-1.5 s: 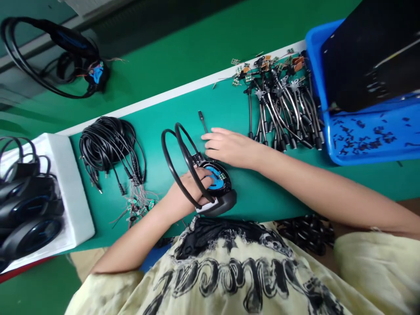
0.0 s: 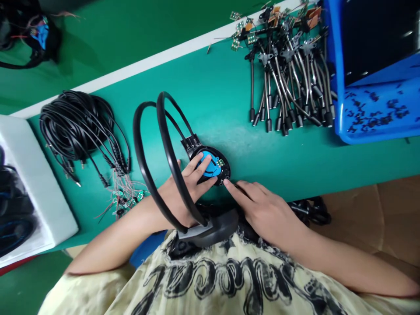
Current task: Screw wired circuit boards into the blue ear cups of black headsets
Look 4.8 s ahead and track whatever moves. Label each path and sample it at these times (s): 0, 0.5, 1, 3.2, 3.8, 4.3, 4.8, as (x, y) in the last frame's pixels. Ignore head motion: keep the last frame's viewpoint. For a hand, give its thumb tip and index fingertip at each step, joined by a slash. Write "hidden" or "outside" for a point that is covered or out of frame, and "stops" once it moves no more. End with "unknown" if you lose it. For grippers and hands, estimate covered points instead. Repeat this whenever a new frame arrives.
black headset with blue ear cups: (189, 179) (187, 177) (186, 175) hidden (233, 153) stops
black cable with wired circuit board: hidden hidden hidden (28, 201) (56, 192) (59, 197) (82, 200)
left hand: (199, 216)/(217, 179) (208, 215)/(220, 180) (209, 206)/(220, 187) (5, 223)/(23, 192) (60, 199)/(44, 182) (57, 198)/(37, 185) (99, 209)/(83, 185)
right hand: (249, 200)/(227, 184) (240, 200)/(227, 183) (236, 196)/(229, 179) unknown

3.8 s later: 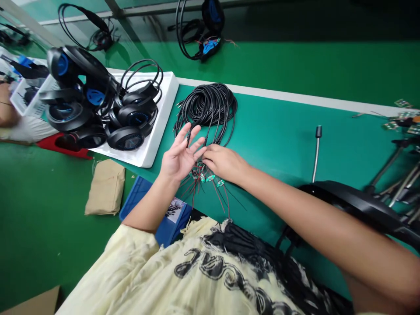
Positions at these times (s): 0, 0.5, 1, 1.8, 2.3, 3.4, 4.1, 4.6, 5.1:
black cable with wired circuit board: (189, 134) (182, 137) (194, 149) (192, 146) (158, 130) (270, 126) (245, 161) (258, 166) (262, 167)
left hand: (187, 140)/(189, 124) (183, 137)/(181, 122) (200, 163)/(202, 141) (197, 154)/(198, 141) (158, 136)/(159, 130) (275, 146)/(280, 135) (249, 170)/(248, 162) (291, 218)/(305, 205) (300, 218)/(310, 201)
right hand: (205, 160)/(203, 162) (204, 176)/(204, 176) (204, 159)/(209, 165) (205, 162)/(204, 165) (202, 183)/(198, 180) (280, 190)/(267, 179) (290, 201)/(286, 191) (298, 210)/(296, 192) (311, 214)/(305, 201)

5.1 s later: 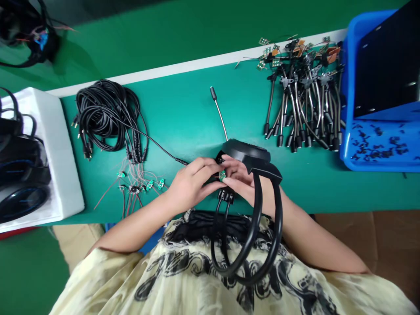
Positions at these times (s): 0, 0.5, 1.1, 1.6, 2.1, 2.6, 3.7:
black headset with blue ear cups: (248, 192) (253, 177) (235, 175) (234, 177) (232, 172) (230, 170) (227, 162)
black cable with wired circuit board: (177, 159) (184, 150) (192, 149) (184, 151) (184, 149) (187, 145) (188, 147)
left hand: (224, 187)/(224, 170) (236, 171)/(231, 161) (236, 165)/(236, 155) (222, 158)/(218, 164) (229, 159)/(219, 163) (238, 156)/(234, 147) (237, 154)/(235, 149)
right hand: (228, 180)/(225, 169) (250, 158)/(242, 147) (247, 165)/(244, 149) (235, 176)/(232, 180) (247, 181)/(238, 185) (238, 176)/(242, 150) (252, 128)/(242, 105)

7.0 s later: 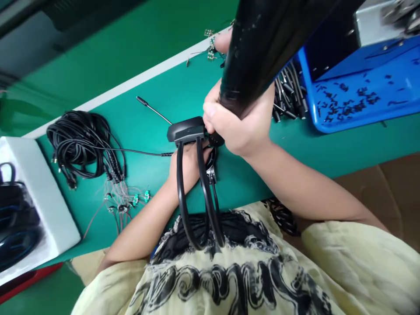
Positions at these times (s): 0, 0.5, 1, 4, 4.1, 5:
black electric screwdriver: hidden hidden hidden hidden (213, 57) (265, 27)
black headset with blue ear cups: (194, 166) (192, 166) (191, 169) (186, 178) (185, 179) (188, 176)
black cable with wired circuit board: (161, 155) (160, 155) (160, 155) (149, 151) (148, 151) (152, 153)

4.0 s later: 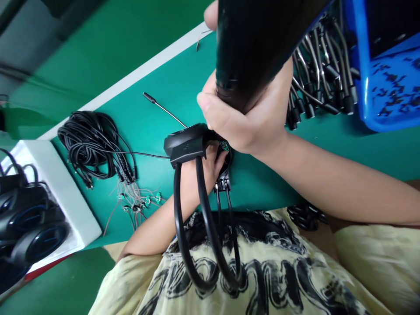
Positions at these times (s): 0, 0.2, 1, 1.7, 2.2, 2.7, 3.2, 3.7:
black electric screwdriver: hidden (242, 43) (310, 12) hidden hidden hidden hidden hidden
black headset with blue ear cups: (198, 184) (197, 184) (200, 181) (210, 177) (225, 171) (220, 174) (218, 174) (224, 171)
black cable with wired circuit board: (157, 156) (157, 156) (160, 158) (168, 159) (153, 164) (141, 170) (142, 174) (139, 178)
left hand: (226, 151)/(218, 143) (225, 150)/(217, 142) (225, 153)/(216, 142) (226, 154)/(218, 145) (174, 170)/(174, 162) (191, 177)/(188, 170) (203, 181)/(198, 182) (185, 179)/(179, 184)

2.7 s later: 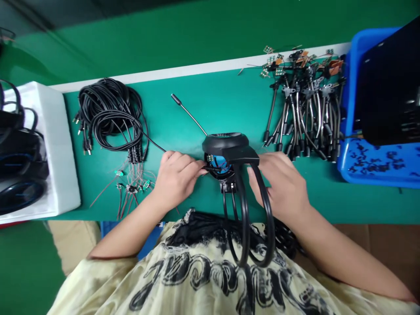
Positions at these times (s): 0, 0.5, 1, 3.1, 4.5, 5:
black headset with blue ear cups: (235, 175) (230, 174) (231, 175) (206, 161) hidden hidden
black cable with wired circuit board: (163, 151) (167, 154) (158, 158) (157, 130) hidden hidden
black headset with blue ear cups: (21, 157) (21, 157) (21, 157) (21, 157) (21, 157) outside
left hand: (205, 171)/(204, 165) (218, 177)/(210, 178) (198, 171)/(189, 175) (221, 161)/(232, 125) (21, 63)/(33, 59) outside
right hand: (251, 172)/(241, 163) (231, 180)/(228, 172) (234, 173)/(226, 170) (223, 135)/(222, 135) unknown

